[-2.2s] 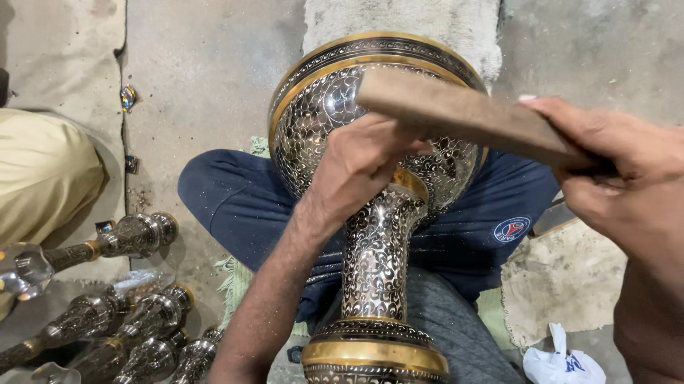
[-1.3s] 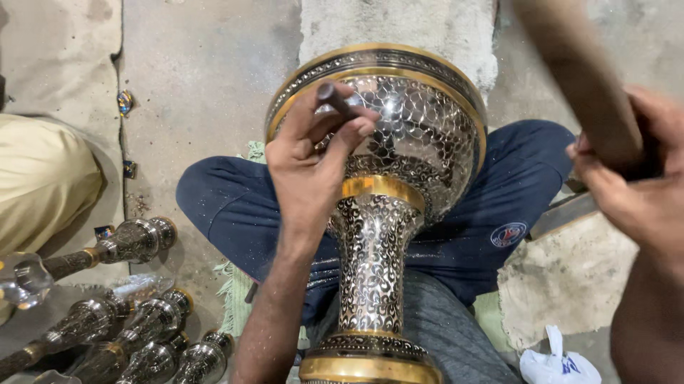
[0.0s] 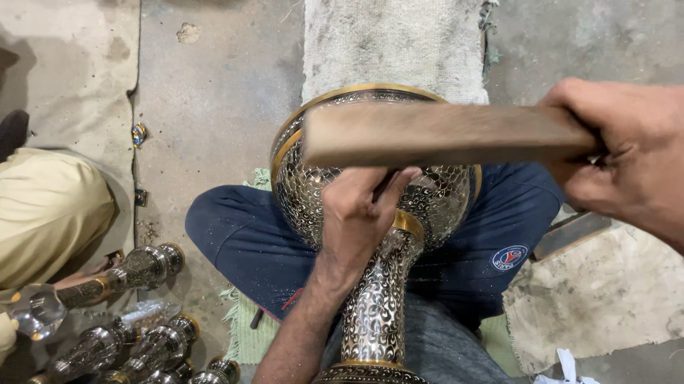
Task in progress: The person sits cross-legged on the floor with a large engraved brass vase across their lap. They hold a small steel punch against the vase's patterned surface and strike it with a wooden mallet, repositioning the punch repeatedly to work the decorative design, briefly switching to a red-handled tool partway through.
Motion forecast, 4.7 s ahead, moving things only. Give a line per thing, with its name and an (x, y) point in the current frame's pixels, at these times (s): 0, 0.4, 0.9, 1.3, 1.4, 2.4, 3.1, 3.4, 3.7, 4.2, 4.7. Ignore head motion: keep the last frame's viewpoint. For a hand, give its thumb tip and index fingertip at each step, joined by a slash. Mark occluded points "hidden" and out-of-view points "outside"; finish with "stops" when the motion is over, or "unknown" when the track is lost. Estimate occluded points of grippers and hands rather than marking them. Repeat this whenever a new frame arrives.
wooden mallet stick: (451, 135) (470, 119) (455, 141) (478, 120) (453, 128) (455, 151) (571, 137) (563, 152) (588, 156) (568, 135) (558, 116)
small steel punch: (385, 183) (410, 162) (402, 167) (406, 159) (406, 159) hidden (437, 151) (448, 161) (450, 163) (449, 155) (451, 154)
left hand: (410, 171)/(405, 157) (411, 171)/(412, 142) (401, 166)/(405, 155) (400, 167)/(407, 154) (401, 167)/(407, 156) (398, 169)/(411, 157) (431, 172)/(445, 145) (435, 183)/(451, 147) (430, 184)/(447, 155) (430, 176)/(444, 147) (434, 176)/(450, 143)
right hand: (559, 157)/(548, 128) (552, 154)/(556, 136) (553, 156)/(549, 140) (544, 154)/(541, 144) (544, 156)/(539, 144) (541, 145)/(538, 143) (540, 224)/(562, 185) (562, 220)/(600, 158) (573, 229)/(575, 164) (555, 203)/(574, 135) (549, 184)/(551, 126)

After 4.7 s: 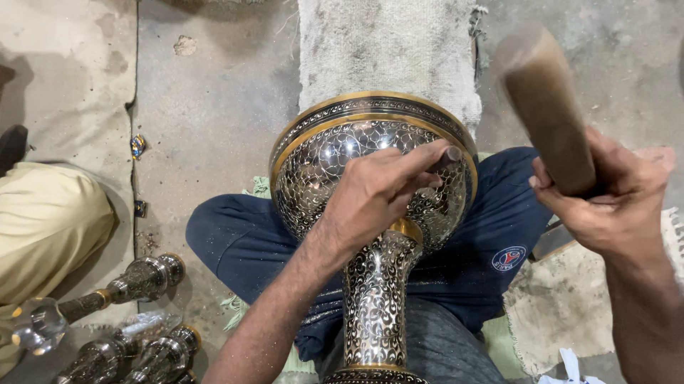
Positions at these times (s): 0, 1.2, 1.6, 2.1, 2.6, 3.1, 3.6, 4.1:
wooden mallet stick: (550, 117) (481, 157) (530, 131) (525, 113) (490, 139) (469, 158) (502, 145) (509, 156)
small steel punch: (448, 157) (434, 170) (429, 165) (428, 163) (430, 163) (433, 164) (436, 165) (427, 169)
left hand: (431, 179)/(446, 146) (424, 186)/(438, 159) (418, 182)/(428, 149) (421, 180)/(428, 149) (420, 181)/(431, 153) (426, 182)/(431, 154) (421, 181)/(432, 162) (428, 188)/(424, 163)
right hand: (544, 184)/(544, 127) (547, 186)/(524, 146) (539, 180)/(514, 140) (534, 178)/(526, 127) (551, 183)/(531, 130) (538, 176)/(514, 130) (550, 185)/(531, 144) (562, 190)/(547, 151)

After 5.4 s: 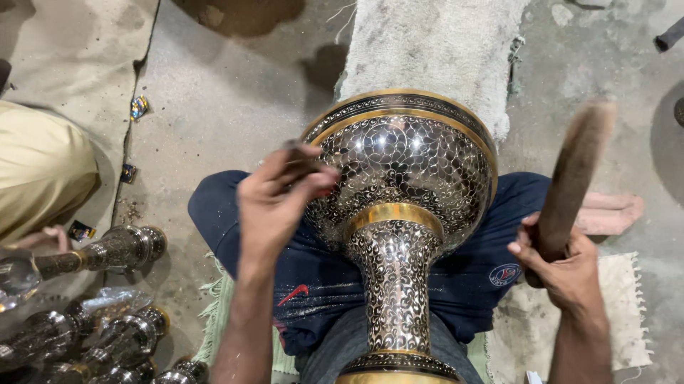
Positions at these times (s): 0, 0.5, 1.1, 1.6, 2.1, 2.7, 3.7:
wooden mallet stick: (569, 187) (533, 175) (502, 145) (488, 142) (497, 124) (520, 89) (466, 139)
small steel punch: (301, 156) (421, 155) (412, 163) (404, 171) (421, 150) (422, 150) hidden
left hand: (316, 173)/(313, 148) (412, 164)/(422, 138) (418, 171)/(419, 142) (417, 180)/(415, 156) (418, 167)/(425, 136) (416, 169)/(421, 141) (419, 173)/(429, 143)
right hand: (516, 247)/(526, 222) (563, 232)/(571, 208) (572, 164)/(568, 146) (570, 172)/(560, 150) (565, 160)/(562, 137) (546, 146)/(546, 129) (545, 158)/(538, 134)

